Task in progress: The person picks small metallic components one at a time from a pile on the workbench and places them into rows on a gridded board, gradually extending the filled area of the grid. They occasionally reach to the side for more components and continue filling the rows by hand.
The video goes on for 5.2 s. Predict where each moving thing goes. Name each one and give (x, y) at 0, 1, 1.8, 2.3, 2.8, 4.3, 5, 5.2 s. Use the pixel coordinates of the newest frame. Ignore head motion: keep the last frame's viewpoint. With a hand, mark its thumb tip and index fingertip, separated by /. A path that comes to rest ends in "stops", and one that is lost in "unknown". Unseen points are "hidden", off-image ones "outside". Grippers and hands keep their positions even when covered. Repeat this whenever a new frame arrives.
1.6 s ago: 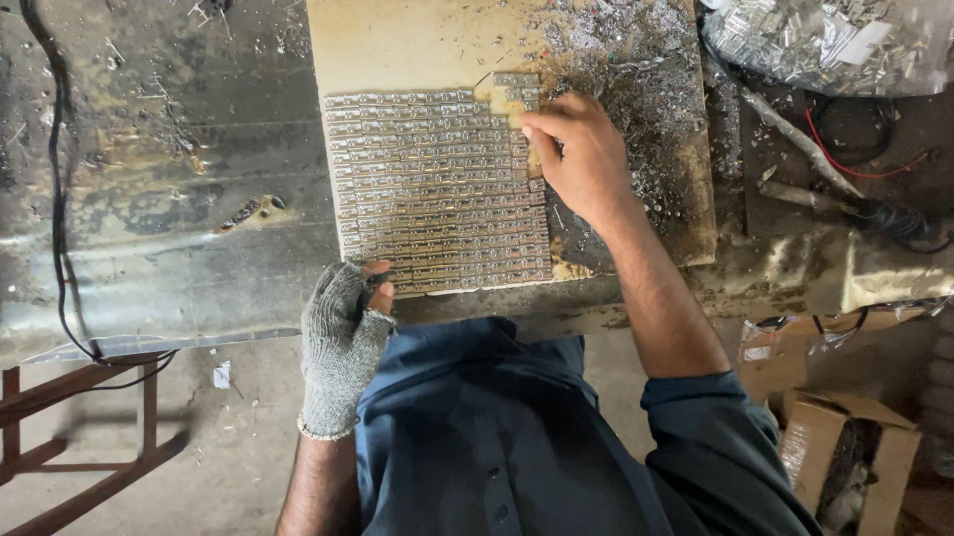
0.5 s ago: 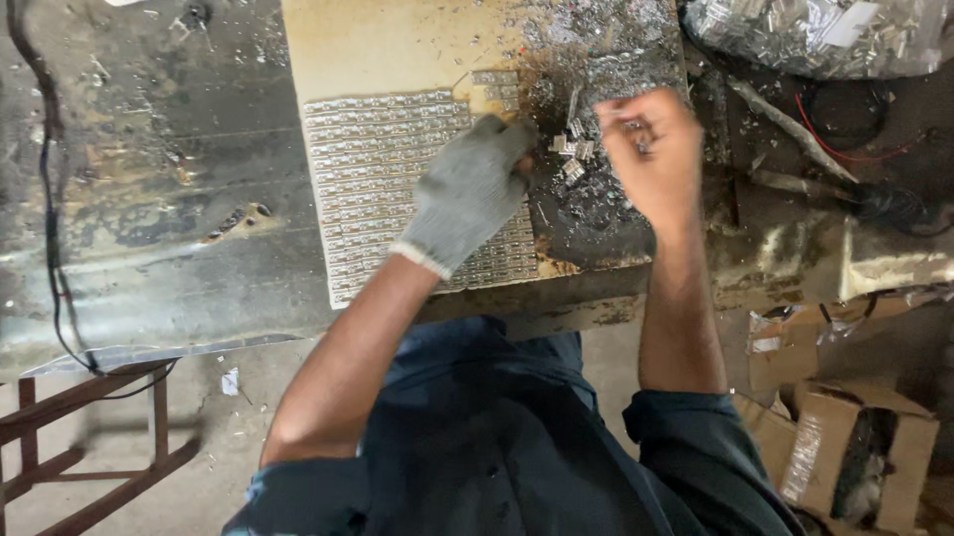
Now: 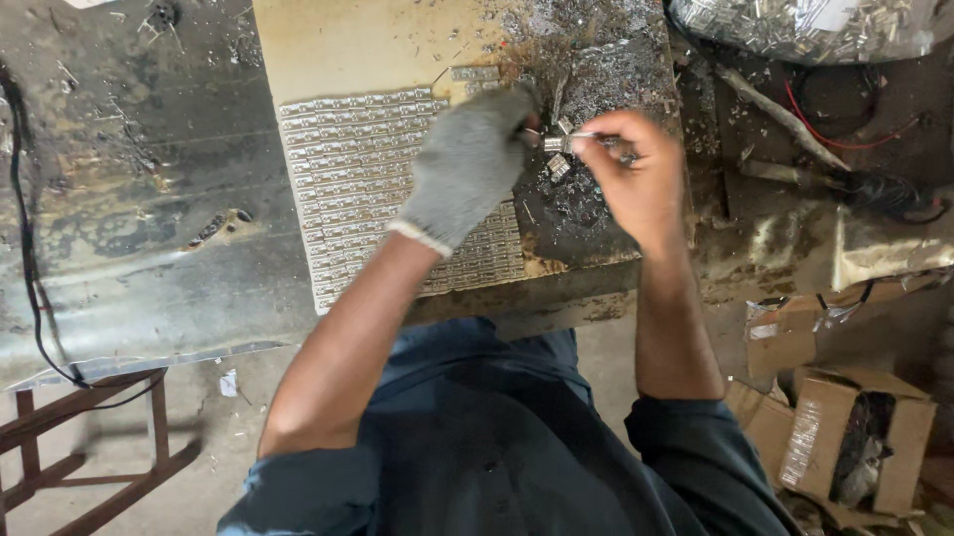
small silver metal clip: (581, 136) (508, 148) (504, 155) (501, 156) hidden hidden hidden hidden
small silver metal clip: (552, 143) (493, 167) (495, 166) (500, 168) hidden hidden hidden hidden
small silver metal clip: hidden hidden hidden (556, 146) hidden (497, 127) (494, 128) hidden
left hand: (514, 134)/(522, 131) (485, 208)/(489, 176) (480, 213)/(487, 178) (446, 207)/(448, 160) (539, 148)/(549, 127) (480, 139)/(479, 105) (425, 166)/(434, 126) (517, 179)/(525, 161)
right hand: (578, 142)/(587, 132) (515, 149)/(513, 142) (516, 164)/(515, 154) (528, 149)/(531, 145) (574, 130)/(578, 108) (516, 136)/(513, 124) (546, 125)/(548, 117) (586, 165)/(588, 150)

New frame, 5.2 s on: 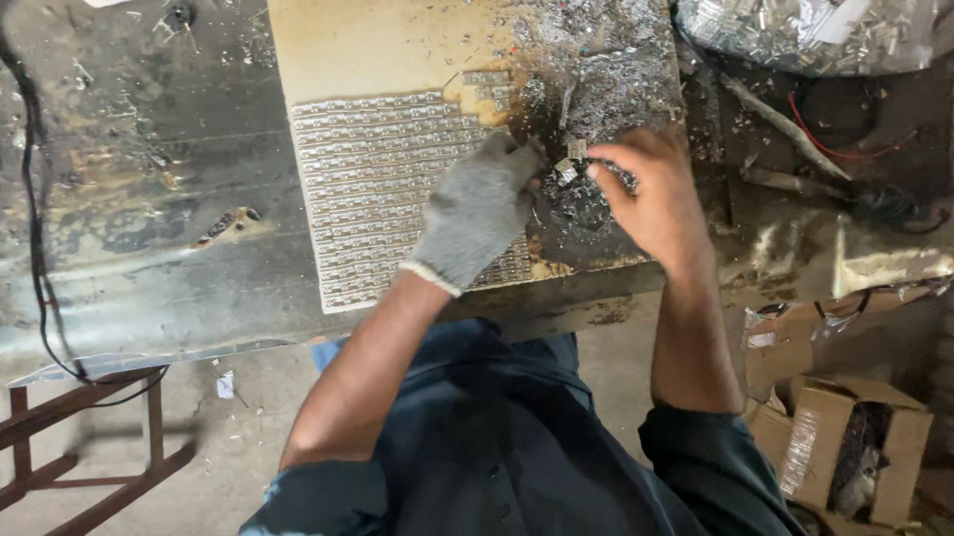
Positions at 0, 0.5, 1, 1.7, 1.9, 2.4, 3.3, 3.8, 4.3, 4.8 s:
small silver metal clip: (577, 149) (577, 149) (577, 149) (577, 149) (577, 149) (542, 185) (465, 263) (563, 140) (573, 125) (500, 98)
left hand: (523, 183)/(531, 165) (555, 170)/(553, 148) (493, 142)/(503, 115) (442, 104)/(446, 97) (463, 105)/(460, 97) (433, 90)/(426, 56) (440, 312)/(432, 268) (390, 223)/(375, 211) (460, 329)/(455, 305) (443, 353)/(439, 320)
right hand: (591, 170)/(593, 156) (575, 183)/(582, 172) (581, 125)/(589, 113) (541, 97)/(536, 84) (583, 119)/(585, 99) (560, 149)/(572, 119) (492, 257)/(489, 246) (567, 160)/(578, 127) (578, 123)/(580, 106) (511, 97)/(509, 92)

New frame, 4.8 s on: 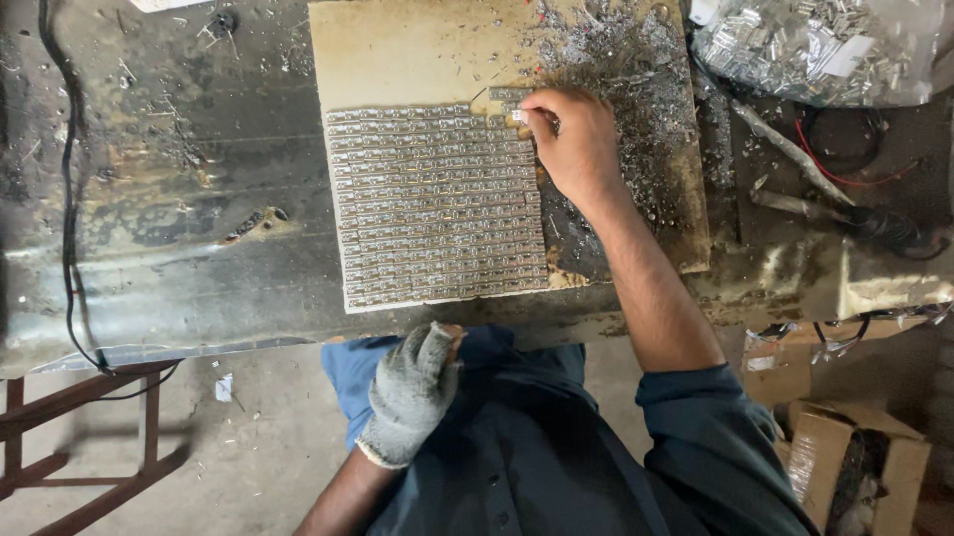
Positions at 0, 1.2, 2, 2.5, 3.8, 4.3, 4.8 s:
small silver metal clip: hidden hidden hidden hidden (504, 108) (487, 109) (486, 116)
left hand: (454, 360)/(452, 327) (334, 389)/(344, 381) (293, 403)/(287, 391) (382, 298)/(379, 269) (434, 114)/(432, 99) (470, 112)/(464, 97) (467, 122)/(463, 93)
right hand: (529, 115)/(528, 110) (657, 77)/(657, 69) (769, 17)/(777, 4) (647, 166)/(640, 154) (507, 110)/(508, 100) (498, 114)/(498, 109) (495, 117)/(496, 112)

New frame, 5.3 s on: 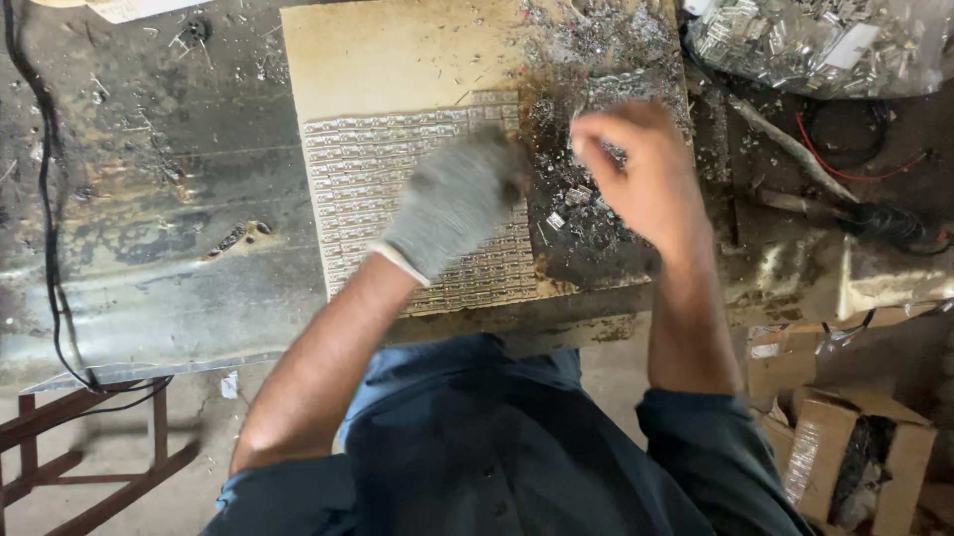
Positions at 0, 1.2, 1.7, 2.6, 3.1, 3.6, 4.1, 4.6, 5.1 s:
small silver metal clip: (555, 220) (402, 191) (353, 173) hidden hidden hidden hidden hidden hidden
small silver metal clip: hidden hidden hidden (608, 185) (588, 181) (594, 181) (540, 148) (491, 117) (447, 90)
left hand: (505, 184)/(515, 169) (408, 209)/(411, 196) (352, 188)/(353, 166) (455, 83)/(450, 72) (467, 120)/(465, 123) (420, 126)/(413, 117) (413, 94)/(415, 90) (424, 89)/(419, 84) (426, 93)/(420, 82)
right hand: (575, 147)/(576, 133) (516, 131)/(516, 126) (601, 197)/(609, 181) (610, 196)/(632, 191) (601, 191)/(609, 179) (592, 189)/(589, 169) (568, 116)/(564, 105) (475, 69)/(478, 67) (460, 90)/(460, 87)

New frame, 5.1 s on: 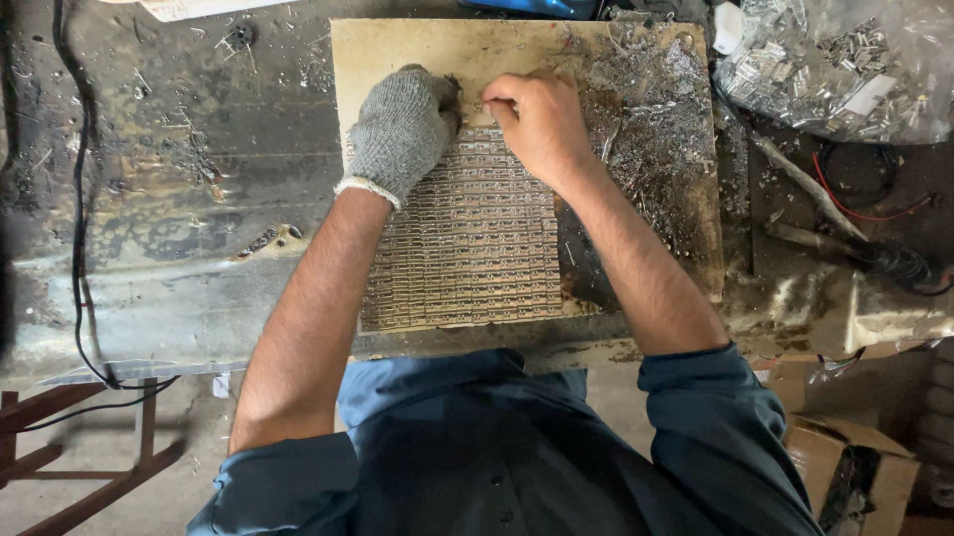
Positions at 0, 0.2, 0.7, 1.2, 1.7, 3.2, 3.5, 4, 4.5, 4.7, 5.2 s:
small silver metal clip: hidden hidden hidden hidden hidden (422, 68) (471, 92) (461, 89) (448, 108) (446, 119) (450, 121)
left hand: (455, 108)/(449, 97) (457, 108)/(456, 95) (402, 101)/(400, 85) (317, 263)/(308, 242) (315, 320)/(304, 301) (367, 100)/(366, 73) (376, 75)/(371, 38) (405, 115)/(407, 92) (418, 115)/(420, 99) (422, 113)/(424, 100) (385, 65)/(384, 33)
right hand: (488, 107)/(488, 104) (489, 119)/(487, 117) (552, 123)/(549, 116) (694, 71)/(689, 63) (794, 53)/(788, 41) (425, 39)/(420, 35) (434, 46)/(426, 31) (466, 99)/(448, 77) (458, 111)/(456, 112) (461, 124)/(459, 122) (476, 92)/(482, 86)

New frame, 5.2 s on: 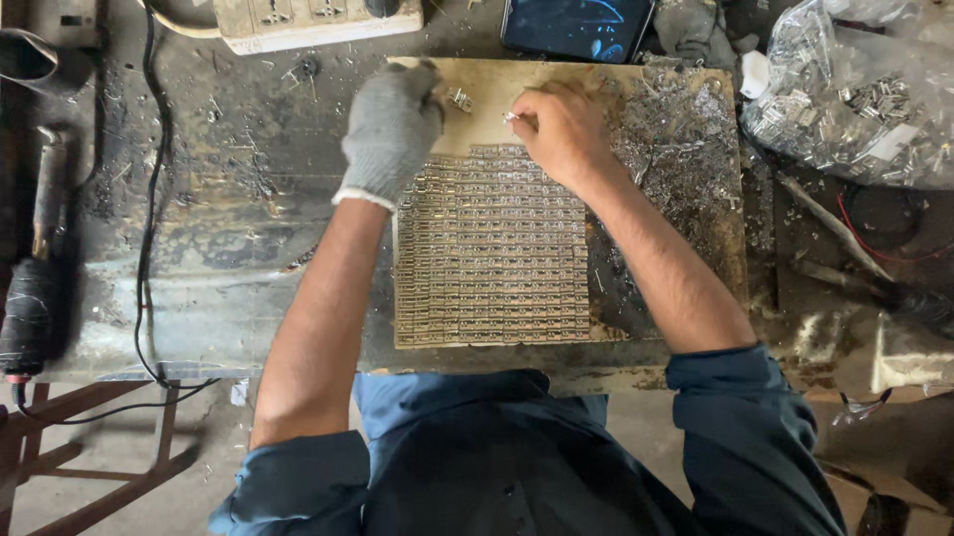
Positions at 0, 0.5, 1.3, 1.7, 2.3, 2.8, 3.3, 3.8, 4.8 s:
small silver metal clip: (459, 98) (454, 100) (442, 141) (447, 149) hidden hidden hidden hidden hidden
small silver metal clip: (510, 116) (519, 104) (462, 146) (462, 149) hidden hidden hidden hidden hidden
small silver metal clip: hidden hidden (466, 77) (466, 77) (486, 94) (450, 132) (447, 143) (447, 139) hidden
left hand: (433, 98)/(434, 69) (443, 94)/(450, 65) (432, 137)/(433, 127) (426, 146)/(429, 104) (456, 80)/(458, 53) (390, 112)/(389, 86) (401, 138)/(398, 124) (390, 129)/(394, 106) (293, 281)/(264, 254)
right hand: (515, 125)/(521, 119) (503, 114)/(511, 102) (468, 146)/(468, 144) (482, 113)/(475, 112) (487, 104)/(492, 90) (451, 125)/(451, 122) (453, 133)/(448, 133) (458, 133)/(451, 131) (559, 301)/(550, 282)

